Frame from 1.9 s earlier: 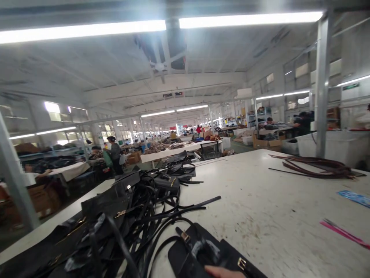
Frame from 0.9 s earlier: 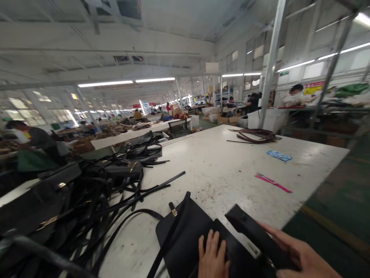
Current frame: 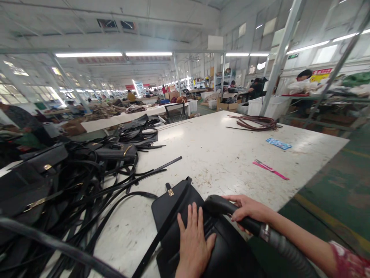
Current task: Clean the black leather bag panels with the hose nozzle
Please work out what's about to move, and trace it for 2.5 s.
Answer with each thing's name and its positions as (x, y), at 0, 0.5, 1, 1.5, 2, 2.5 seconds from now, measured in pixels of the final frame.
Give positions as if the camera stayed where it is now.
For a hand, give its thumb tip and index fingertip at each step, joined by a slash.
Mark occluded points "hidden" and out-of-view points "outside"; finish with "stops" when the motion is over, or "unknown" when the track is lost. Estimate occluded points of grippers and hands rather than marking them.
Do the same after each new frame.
black hose nozzle: (230, 211) (236, 217) (285, 271) outside outside (237, 267)
black leather bag panel with strap: (197, 236) (197, 233) (192, 231) (194, 236) (193, 237) (195, 258)
left hand: (212, 235)/(203, 210) (196, 200)/(192, 187) (227, 228)/(221, 208) (227, 226)/(221, 207) (227, 229)/(222, 209) (165, 260)/(167, 250)
right hand: (235, 219)/(219, 198) (243, 233)/(228, 200) outside/(278, 255) outside/(260, 270) outside/(265, 277) outside/(230, 248)

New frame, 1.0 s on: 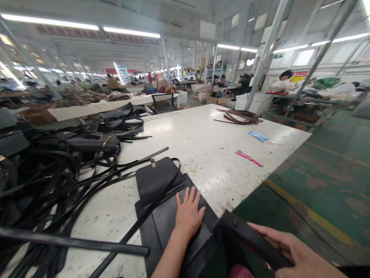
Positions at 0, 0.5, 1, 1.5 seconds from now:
black hose nozzle: (250, 239) (246, 257) (241, 254) (211, 241)
black leather bag panel with strap: (173, 216) (176, 220) (174, 222) (174, 238)
left hand: (207, 211)/(202, 194) (206, 209)/(203, 193) (207, 212)/(203, 195) (143, 244)/(147, 234)
right hand: outside/(246, 227) outside/(230, 240) outside/(233, 245) (226, 275)/(207, 226)

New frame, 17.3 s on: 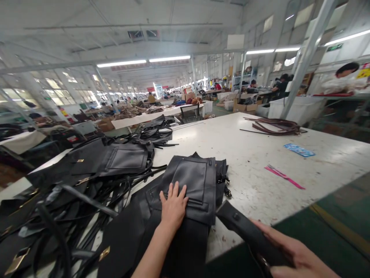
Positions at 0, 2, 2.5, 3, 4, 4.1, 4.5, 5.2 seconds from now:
black hose nozzle: hidden (224, 240) (231, 232) (218, 245) (223, 224) (220, 228) (207, 238) (201, 235)
black leather bag panel with gold clasp: (182, 205) (173, 207) (171, 211) (168, 210) (166, 217) (166, 219) (162, 219) (162, 221)
left hand: (186, 197)/(186, 186) (199, 219)/(202, 217) (200, 254)/(199, 241) (190, 218)/(195, 220) (204, 256)/(202, 245) (193, 244)/(194, 239) (188, 231)/(188, 229) (183, 242)/(180, 239)

